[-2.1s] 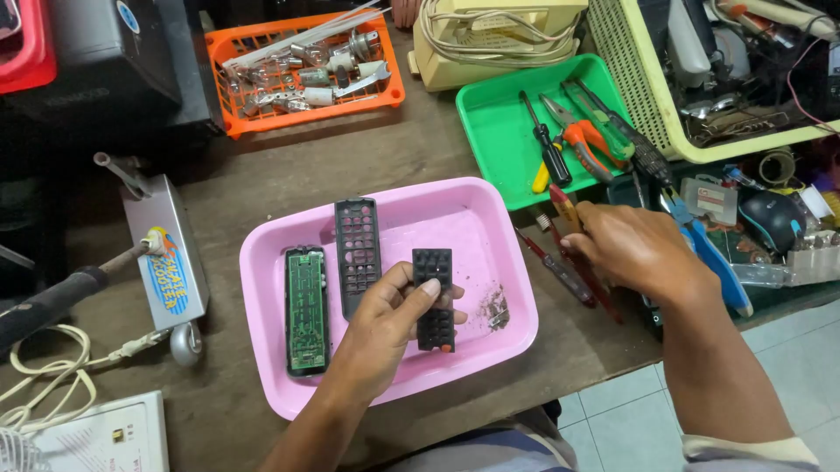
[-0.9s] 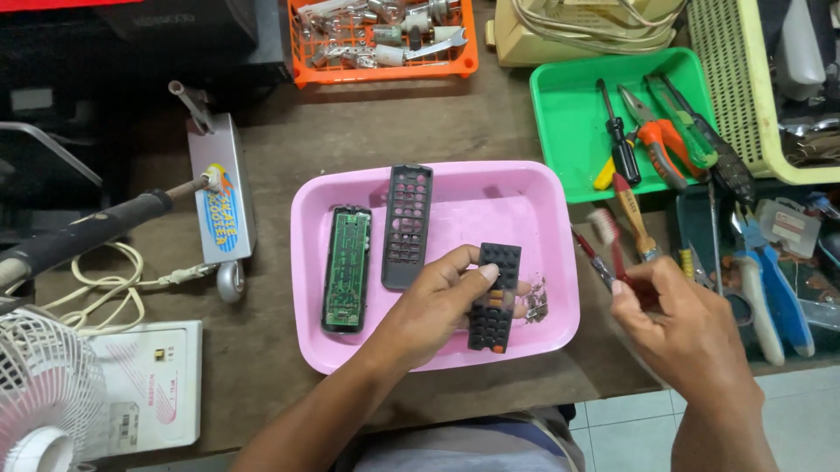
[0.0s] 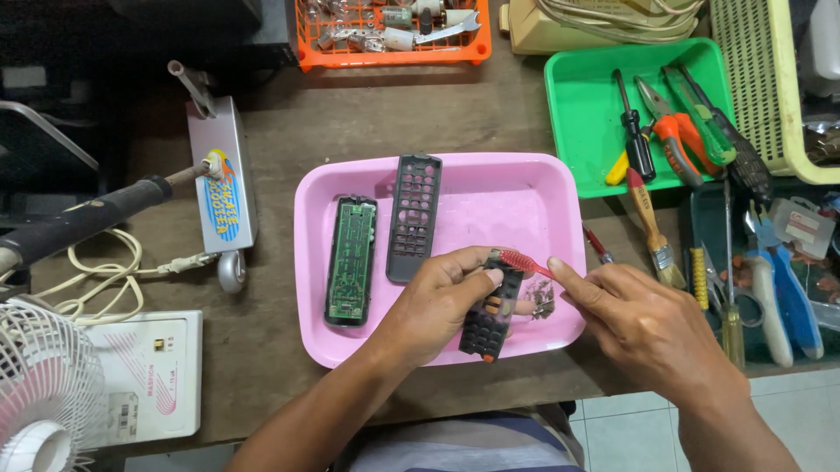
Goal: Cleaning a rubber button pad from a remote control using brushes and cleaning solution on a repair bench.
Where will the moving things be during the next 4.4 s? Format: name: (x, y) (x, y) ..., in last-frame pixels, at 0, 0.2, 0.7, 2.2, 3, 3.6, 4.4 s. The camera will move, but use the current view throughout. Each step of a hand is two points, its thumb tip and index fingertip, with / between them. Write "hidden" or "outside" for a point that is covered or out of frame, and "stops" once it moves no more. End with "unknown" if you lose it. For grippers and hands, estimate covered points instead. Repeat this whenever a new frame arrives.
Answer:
red toothbrush: (562, 279) (566, 285) (600, 287) (567, 299) (570, 302) (598, 286) (563, 258)
left hand: (501, 272)/(526, 264) (505, 274)/(532, 275) (504, 279)/(526, 280) (509, 286)/(533, 289) (508, 285)/(543, 292) (506, 282)/(527, 289) (496, 273)/(521, 258)
right hand: (579, 311)/(551, 264) (593, 321)/(556, 273) (629, 323)/(602, 275) (598, 323)/(558, 285) (590, 327)/(567, 289) (606, 312)/(591, 271) (524, 291)/(521, 279)

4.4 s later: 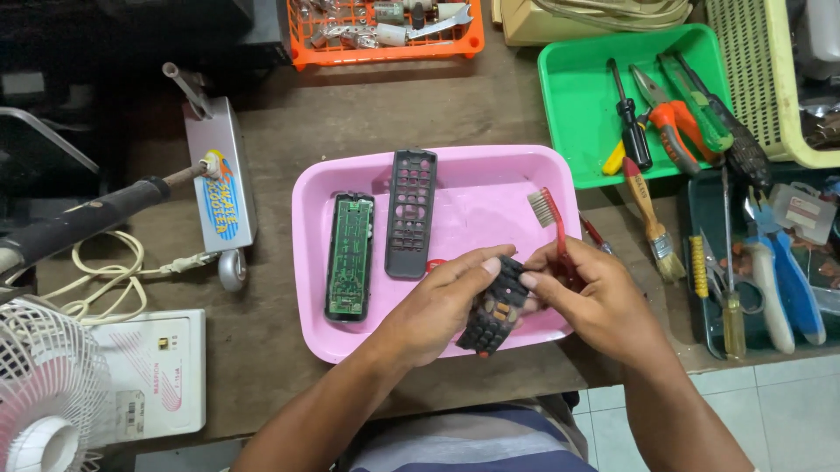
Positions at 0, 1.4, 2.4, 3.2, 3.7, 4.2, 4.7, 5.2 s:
black rubber button pad: (497, 307) (470, 239) (478, 240) (476, 237) (475, 240) (476, 241) (478, 237) (475, 234)
red toothbrush: (562, 249) (559, 249) (532, 253) (555, 263) (539, 242) (541, 234) (554, 226) (562, 253)
left hand: (495, 265)/(520, 250) (460, 260)/(479, 235) (461, 259)/(478, 229) (465, 261)/(478, 227) (470, 262)/(478, 224) (467, 265)/(481, 225) (466, 264)/(480, 224) (459, 272)/(481, 234)
right hand: (524, 283)/(521, 271) (574, 276)/(566, 244) (550, 288)/(535, 253) (577, 302)/(560, 263) (553, 275)/(540, 241) (551, 259)/(540, 230) (564, 254)/(554, 225) (575, 281)/(564, 250)

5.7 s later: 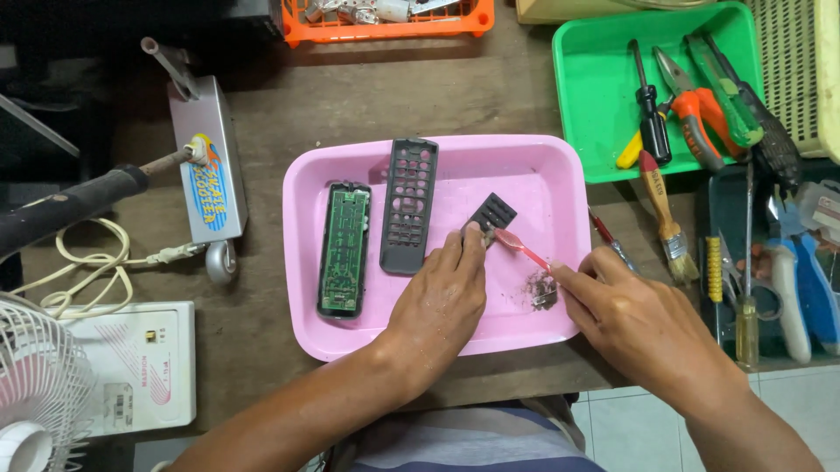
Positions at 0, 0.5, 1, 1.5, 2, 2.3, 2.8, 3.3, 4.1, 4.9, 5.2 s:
red toothbrush: (551, 269) (553, 275) (549, 274) (538, 258) (532, 247) (525, 245) (524, 247) (538, 251) (544, 259) (556, 259) (558, 256)
right hand: (566, 303)/(552, 270) (569, 309)/(555, 277) (565, 307)/(551, 274) (553, 292)/(541, 260) (547, 280)/(534, 246) (542, 275)/(537, 250) (542, 276)/(530, 247) (554, 286)/(540, 253) (557, 294)/(545, 259) (571, 295)/(560, 260) (572, 296)/(561, 255)

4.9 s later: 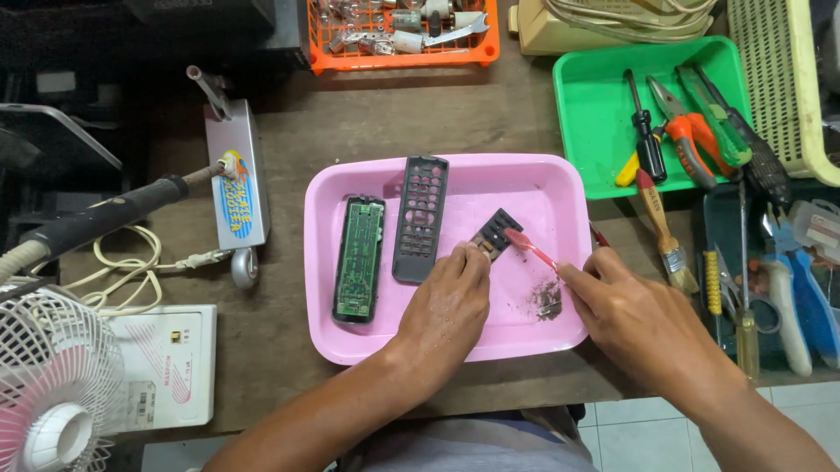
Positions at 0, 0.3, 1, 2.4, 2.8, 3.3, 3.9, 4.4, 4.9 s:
red toothbrush: (558, 269) (559, 266) (577, 272) (586, 329) (567, 317) (570, 273) (578, 305) (554, 273) (532, 249)
left hand: (470, 290)/(480, 259) (468, 288)/(481, 258) (467, 289)/(482, 256) (497, 317)/(503, 309) (481, 323)/(487, 336) (412, 306)/(384, 347) (506, 324)/(493, 277) (511, 302)/(505, 259) (512, 296)/(501, 259)
right hand: (572, 303)/(561, 270) (573, 303)/(563, 265) (579, 322)/(576, 278) (580, 347)/(566, 331) (610, 350)/(588, 322) (579, 300)/(576, 267) (582, 336)/(579, 300) (574, 298)/(559, 274) (547, 278)/(535, 262)

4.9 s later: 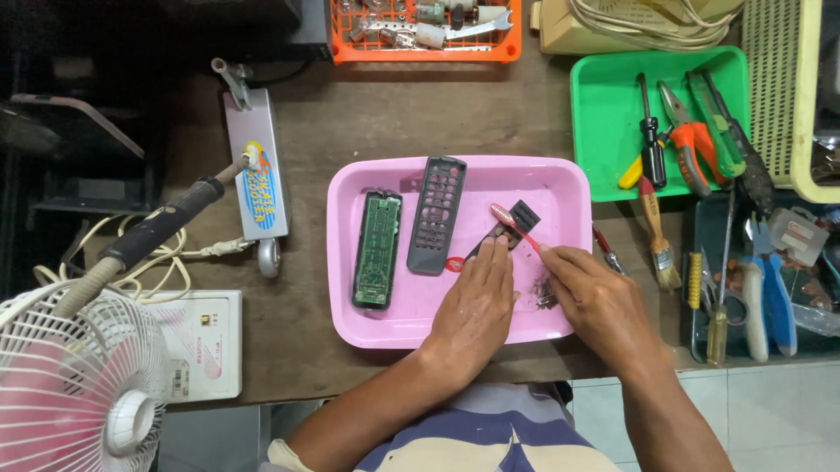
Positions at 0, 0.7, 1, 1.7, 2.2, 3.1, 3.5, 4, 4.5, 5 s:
red toothbrush: (538, 248) (551, 263) (532, 258) (553, 231) (550, 265) (559, 277) (557, 277) (570, 282) (547, 284) (537, 272)
left hand: (517, 290)/(508, 254) (512, 291)/(508, 257) (516, 290)/(510, 257) (511, 294)/(504, 253) (508, 293)/(501, 248) (499, 287)/(501, 249) (501, 290)/(502, 249) (501, 293)/(505, 266) (497, 300)/(497, 262) (498, 300)/(496, 270)
right hand: (550, 276)/(540, 260) (568, 290)/(554, 276) (548, 280)/(533, 264) (560, 262)/(551, 232) (567, 295)/(553, 266) (574, 308)/(564, 281) (574, 307)/(561, 280) (588, 312)/(576, 280) (569, 317)/(555, 291) (552, 302)/(540, 274)

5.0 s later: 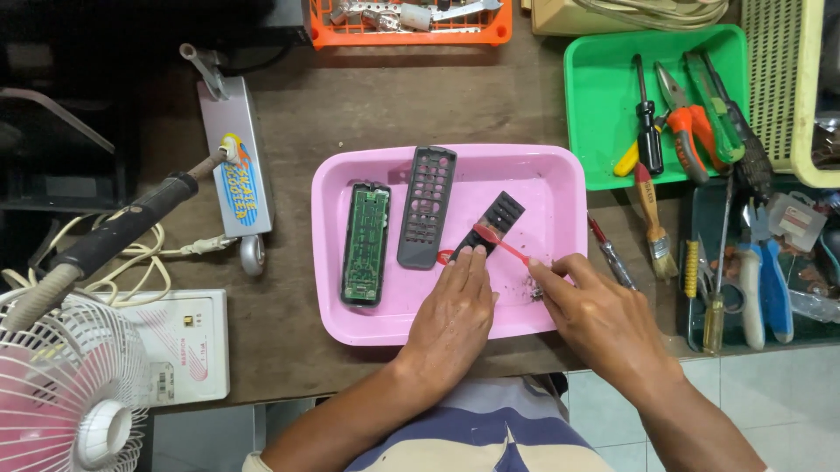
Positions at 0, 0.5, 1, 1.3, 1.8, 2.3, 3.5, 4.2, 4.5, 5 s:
red toothbrush: (530, 264) (528, 245) (537, 222) (542, 218) (530, 225) (538, 220) (543, 253) (655, 271) (632, 311) (696, 350)
left hand: (491, 293)/(488, 263) (477, 294)/(487, 265) (475, 295)/(487, 266) (471, 294)/(487, 266) (471, 295)/(487, 266) (472, 294)/(487, 263) (475, 289)/(487, 264) (415, 447)/(418, 450) (386, 403)/(368, 411) (398, 401)/(399, 380)
right hand: (546, 295)/(533, 266) (561, 269)/(539, 252) (553, 247)/(541, 222) (563, 239)/(553, 224) (553, 244)/(544, 228) (565, 246)/(544, 216) (568, 282)/(552, 257) (659, 301)/(663, 272) (627, 328)/(622, 289) (690, 348)/(681, 322)

